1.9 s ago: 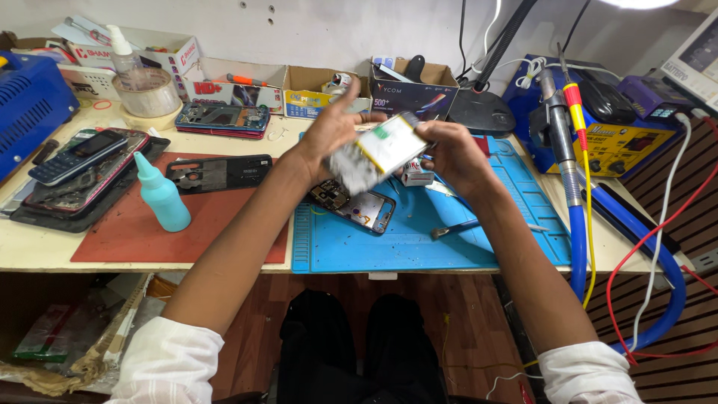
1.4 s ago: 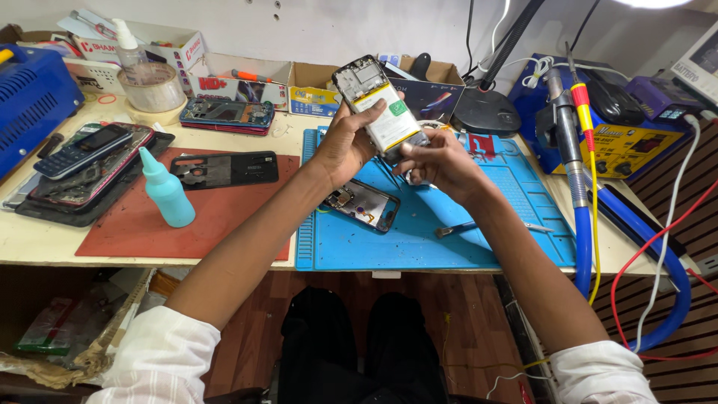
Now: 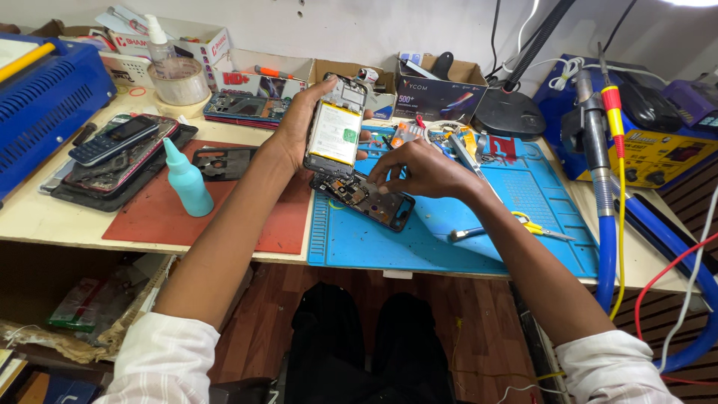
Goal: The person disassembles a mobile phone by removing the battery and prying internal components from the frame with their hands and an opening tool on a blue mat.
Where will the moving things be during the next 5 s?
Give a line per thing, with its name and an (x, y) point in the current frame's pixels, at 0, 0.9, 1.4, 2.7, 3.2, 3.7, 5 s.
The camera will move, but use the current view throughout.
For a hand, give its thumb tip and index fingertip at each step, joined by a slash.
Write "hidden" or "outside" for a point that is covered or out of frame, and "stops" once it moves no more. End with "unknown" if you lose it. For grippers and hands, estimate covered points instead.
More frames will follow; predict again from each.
opened phone frame with white and yellow battery: (337, 126) (319, 116) (327, 124) (345, 150) (347, 147) (348, 148) (334, 137)
small phone circuit board: (350, 190) (366, 164) (390, 179) (399, 182) (397, 183) (396, 187) (409, 203)
left hand: (330, 76)/(361, 95) (296, 60)/(339, 75) (313, 72)/(351, 88) (339, 83)/(380, 114) (339, 81)/(382, 114) (336, 78)/(382, 114) (340, 107)/(363, 117)
right hand: (383, 193)/(371, 181) (379, 185)/(358, 138) (404, 197)/(382, 164) (409, 199)/(391, 172) (408, 201)/(390, 173) (411, 206)/(382, 176) (413, 200)/(392, 184)

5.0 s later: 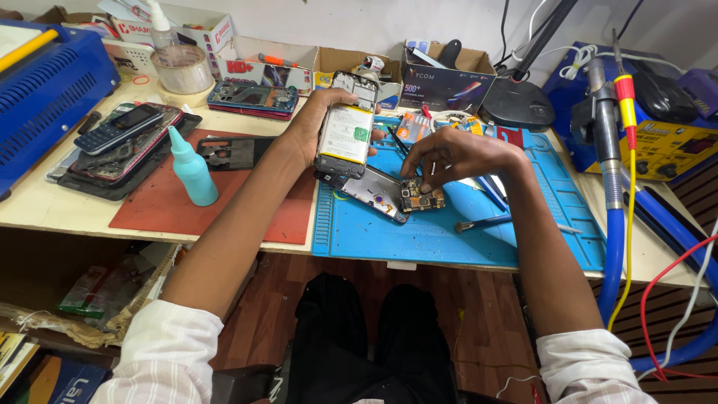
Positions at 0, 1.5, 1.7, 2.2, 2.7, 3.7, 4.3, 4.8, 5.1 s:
opened phone frame with white and yellow battery: (347, 127) (387, 165) (380, 154) (326, 108) (330, 113) (323, 109) (353, 132) (388, 137) (387, 124)
left hand: (353, 96)/(376, 107) (393, 152)/(416, 134) (384, 141)/(405, 111) (318, 77)/(342, 51) (321, 68)/(346, 55) (312, 58)/(334, 50) (347, 94)/(350, 78) (355, 115)/(365, 94) (358, 116)/(364, 102)
right hand: (426, 192)/(405, 175) (427, 178)/(422, 166) (428, 170)/(414, 154) (415, 178)/(401, 162) (348, 170)/(342, 161) (350, 159)/(347, 158) (393, 124)/(390, 123) (404, 112)/(398, 105) (404, 113)/(400, 96)

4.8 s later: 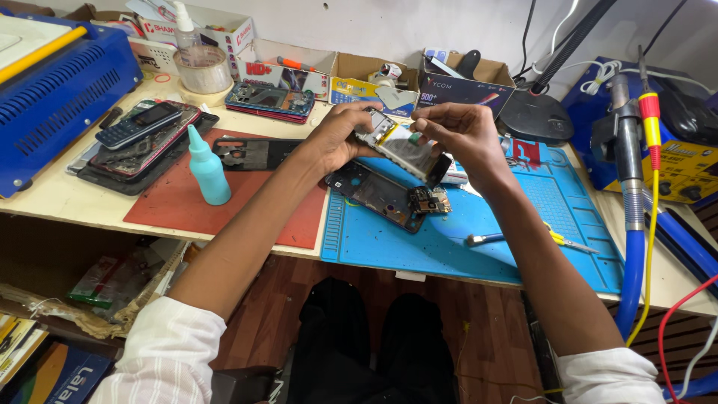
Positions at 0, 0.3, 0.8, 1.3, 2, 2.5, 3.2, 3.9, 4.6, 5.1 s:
opened phone frame with white and yellow battery: (403, 147) (402, 135) (399, 131) (406, 133) (449, 120) (450, 126) (447, 105) stops
left hand: (370, 124)/(382, 103) (374, 125)/(381, 111) (381, 119)/(385, 107) (385, 132)/(389, 109) (429, 128)/(440, 105) (430, 128)/(445, 106) (424, 126)/(435, 80) (424, 137)/(435, 83) (428, 143)/(436, 88) (426, 143)/(430, 96)
right hand: (420, 124)/(415, 116) (421, 125)/(418, 108) (408, 137)/(407, 125) (412, 144)/(405, 130) (454, 134)/(457, 125) (457, 135)/(460, 128) (446, 145)/(447, 134) (446, 145)/(447, 139) stops

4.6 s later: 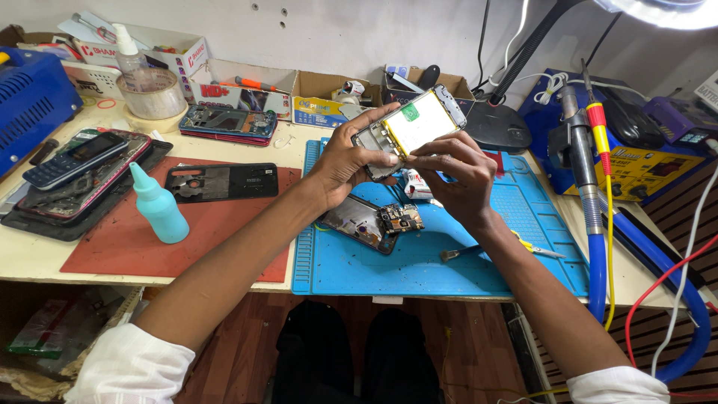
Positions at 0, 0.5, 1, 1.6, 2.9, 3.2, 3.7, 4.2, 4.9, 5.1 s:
left hand: (395, 163)/(397, 107) (393, 162)/(393, 115) (392, 160)/(390, 120) stops

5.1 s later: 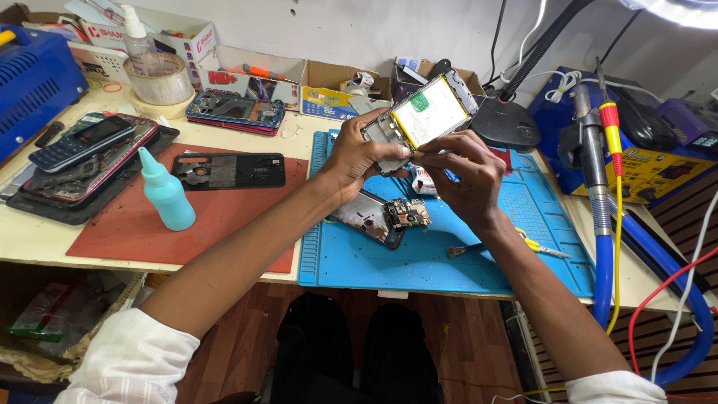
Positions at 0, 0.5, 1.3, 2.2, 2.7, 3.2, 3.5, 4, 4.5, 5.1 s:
left hand: (405, 153)/(406, 113) (406, 151)/(402, 112) (401, 153)/(398, 115) (406, 156)/(399, 118) (402, 146)/(387, 115) (399, 145)/(384, 115) (399, 147)/(383, 116) (396, 150)/(389, 117) (395, 150)/(386, 119) (397, 145)/(383, 116)
right hand: (417, 163)/(417, 156) (416, 162)/(417, 156) (431, 141)/(463, 88) (436, 138)/(471, 85) (438, 137)/(483, 82) (433, 138)/(480, 84) (429, 142)/(474, 86) (432, 142)/(468, 91) stops

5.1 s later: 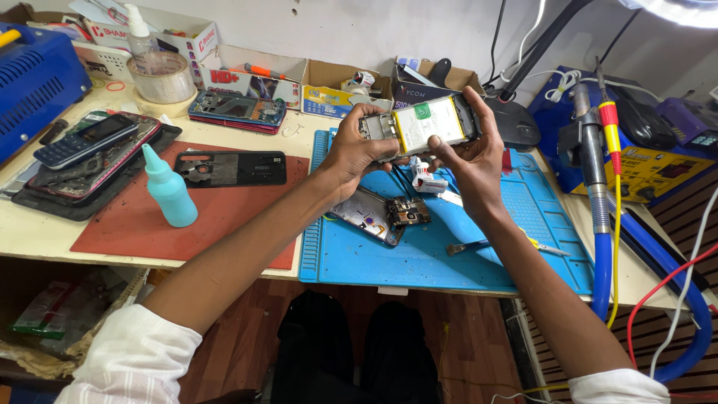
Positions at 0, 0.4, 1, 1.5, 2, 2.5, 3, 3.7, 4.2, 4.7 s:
opened phone frame with white and yellow battery: (420, 126) (414, 133) (420, 135) (416, 132) (419, 133) (417, 138) (416, 142) (424, 136) (429, 138) (431, 142)
left hand: (396, 143)/(383, 113) (393, 143)/(383, 113) (397, 143)/(389, 114) (398, 143)/(389, 113) (399, 145)/(390, 115) (400, 147)/(392, 118) (403, 150)/(393, 122) (407, 148)/(394, 117) (410, 149)/(402, 119) (413, 149)/(409, 122)
right hand: (429, 142)/(465, 90) (417, 153)/(422, 136) (412, 162)/(420, 148) (408, 165)/(415, 154) (411, 164)/(414, 157) (414, 166)/(416, 157) (416, 171)/(414, 159) (424, 159)/(435, 141) (428, 156)/(427, 152) (441, 154)/(435, 151)

